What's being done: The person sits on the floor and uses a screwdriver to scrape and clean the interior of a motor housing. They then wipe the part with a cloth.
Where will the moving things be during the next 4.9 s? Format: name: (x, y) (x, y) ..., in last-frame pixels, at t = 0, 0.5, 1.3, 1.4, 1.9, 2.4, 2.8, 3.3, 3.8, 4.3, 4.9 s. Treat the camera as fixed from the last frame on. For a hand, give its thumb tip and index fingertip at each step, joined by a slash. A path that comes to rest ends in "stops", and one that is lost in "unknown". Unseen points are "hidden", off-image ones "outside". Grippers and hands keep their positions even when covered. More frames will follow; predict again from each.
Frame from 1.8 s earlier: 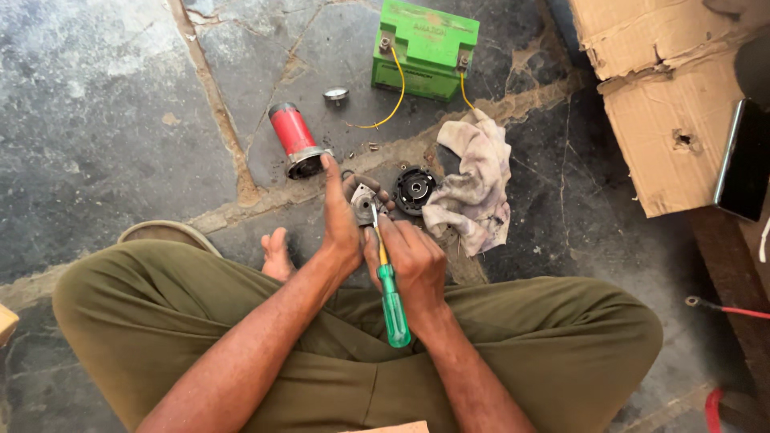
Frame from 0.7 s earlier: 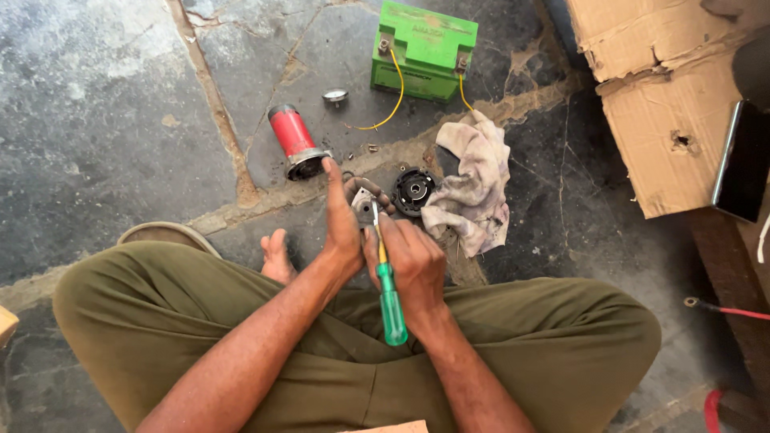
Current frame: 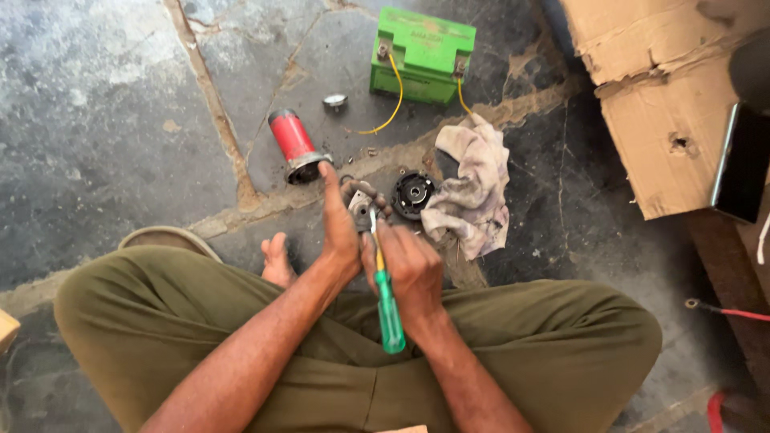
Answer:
green-handled screwdriver: (383, 280) (380, 283) (391, 271) (391, 270) (424, 265) (431, 260) (441, 232) (465, 222) (439, 203) (380, 248) (370, 241)
triangular metal motor housing: (362, 210) (359, 210) (365, 214) (361, 208) (360, 206) (362, 208) (367, 208) (371, 204) (364, 198) (350, 184) (351, 193)
left hand: (320, 168)/(365, 194) (318, 166)/(364, 192) (340, 169)/(371, 199) (333, 167)/(368, 190) (327, 165)/(369, 179) (335, 170)/(368, 183) (341, 170)/(369, 181) (347, 165)/(376, 177) (338, 162)/(369, 173) (295, 150)/(348, 157) (294, 161)/(349, 170)
right hand: (369, 237)/(378, 222) (368, 237)/(376, 220) (372, 233)/(377, 216) (371, 236)/(377, 223) (390, 228)/(393, 213) (402, 219)/(407, 236) (419, 214)/(416, 219) (490, 204)/(462, 196) (483, 211)/(442, 186) (375, 262)/(379, 223) (377, 273)/(371, 227)

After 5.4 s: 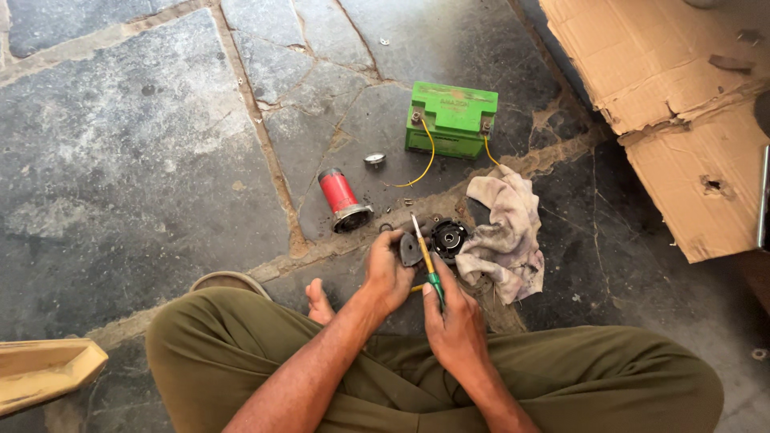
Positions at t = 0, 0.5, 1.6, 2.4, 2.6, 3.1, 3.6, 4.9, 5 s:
green-handled screwdriver: (433, 278) (404, 278) (407, 279) (426, 288) (450, 260) (446, 295) (440, 304) (453, 295) (443, 301)
triangular metal motor housing: (410, 249) (386, 233) (399, 239) (405, 242) (412, 247) stops
left hand: (398, 231)/(415, 222) (360, 213)/(398, 211) (384, 214)/(407, 223) (395, 215)/(413, 229) (400, 219)/(418, 233) (395, 218)/(424, 234) (389, 217)/(422, 233) stops
right hand: (428, 284)/(436, 253) (406, 302)/(407, 263) (408, 306)/(410, 268) (418, 304)/(425, 265) (455, 287)/(456, 251) (419, 270)/(424, 245) (417, 274)/(423, 253) (422, 265)/(425, 251) (416, 270)/(417, 255)

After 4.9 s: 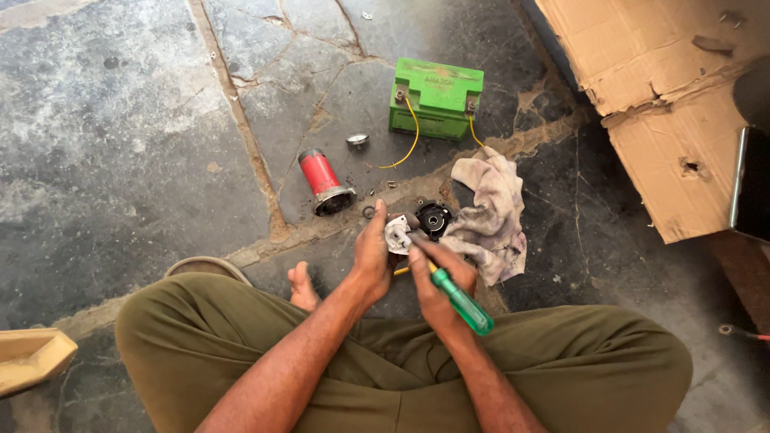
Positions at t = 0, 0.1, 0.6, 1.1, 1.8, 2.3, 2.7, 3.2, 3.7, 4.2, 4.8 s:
green-handled screwdriver: (444, 281) (434, 287) (427, 289) (419, 294) (418, 296) (407, 304) (412, 301) (409, 309) (419, 291) (410, 297) (456, 277)
triangular metal motor housing: (398, 235) (396, 236) (392, 233) (395, 232) (395, 229) (396, 231) (399, 230) (401, 234) (400, 234) (399, 229) (379, 222)
left hand: (377, 205)/(410, 223) (377, 205)/(409, 222) (368, 203)/(404, 219) (369, 204)/(405, 219) (369, 203)/(405, 217) (371, 203)/(406, 217) (379, 205)/(408, 219) (385, 208)/(411, 222) (387, 208)/(413, 224) (381, 206)/(407, 220) (362, 199)/(383, 211)
right hand: (413, 252)/(415, 238) (407, 257)/(408, 242) (400, 258)/(406, 244) (394, 263)/(400, 252) (396, 269)/(400, 251) (394, 275)/(400, 253) (399, 270)/(404, 250) (397, 272)/(401, 252) (403, 265)/(409, 244) (398, 272)/(402, 249) (435, 257)/(439, 245)

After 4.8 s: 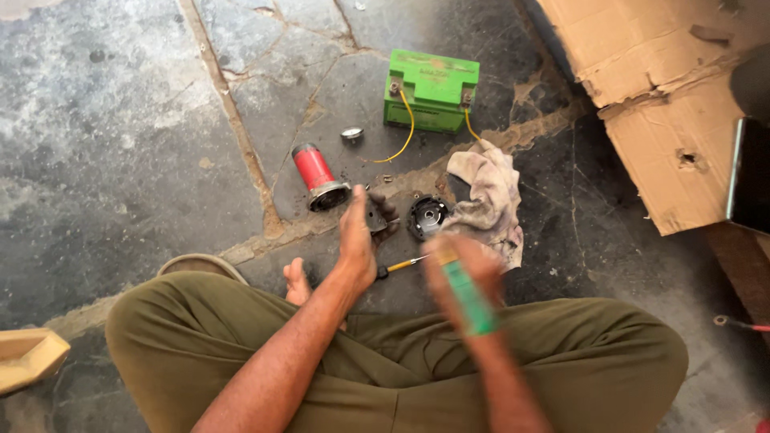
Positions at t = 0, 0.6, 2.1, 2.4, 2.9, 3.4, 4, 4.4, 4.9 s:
green-handled screwdriver: (455, 272) (504, 230) (506, 231) (485, 240) (429, 285) (417, 288) (405, 302) (408, 305) (399, 309)
triangular metal motor housing: (374, 215) (427, 253) (419, 232) (397, 221) stops
stained pale cloth: (486, 203) (483, 200) (471, 206) (466, 207) (454, 214) (452, 213) (447, 217) stops
left hand: (357, 191)/(378, 203) (443, 265)/(434, 234) (436, 239)/(431, 222) (379, 196)/(412, 205) stops
right hand: (434, 251)/(438, 239) (480, 222)/(497, 234) (480, 220)/(473, 233) (461, 223)/(450, 233) (402, 256)/(404, 246) (400, 261)/(401, 242) (392, 268)/(393, 248) stops

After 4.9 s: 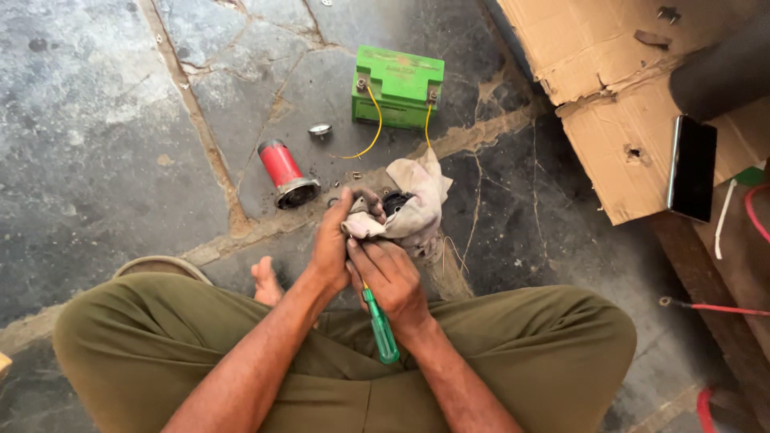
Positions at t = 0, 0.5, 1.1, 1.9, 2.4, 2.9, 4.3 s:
green-handled screwdriver: (369, 298) (375, 268) (380, 263) hidden hidden hidden hidden
triangular metal motor housing: (360, 213) (354, 197) (360, 198) (352, 209) (354, 210) (355, 212) (349, 212)
stained pale cloth: (411, 208) (413, 197) (410, 189) (399, 202) stops
left hand: (345, 186)/(371, 197) (359, 189)/(366, 178) (370, 191)/(375, 177) (326, 177)/(356, 185) (333, 184)/(360, 193) (335, 186)/(365, 189) (326, 187)/(359, 191)
right hand: (356, 258)/(355, 237) (356, 262)/(375, 212) (367, 259)/(399, 207) (372, 268)/(361, 230) (368, 268)/(361, 230) (363, 271)/(355, 231) (363, 265)/(358, 226)

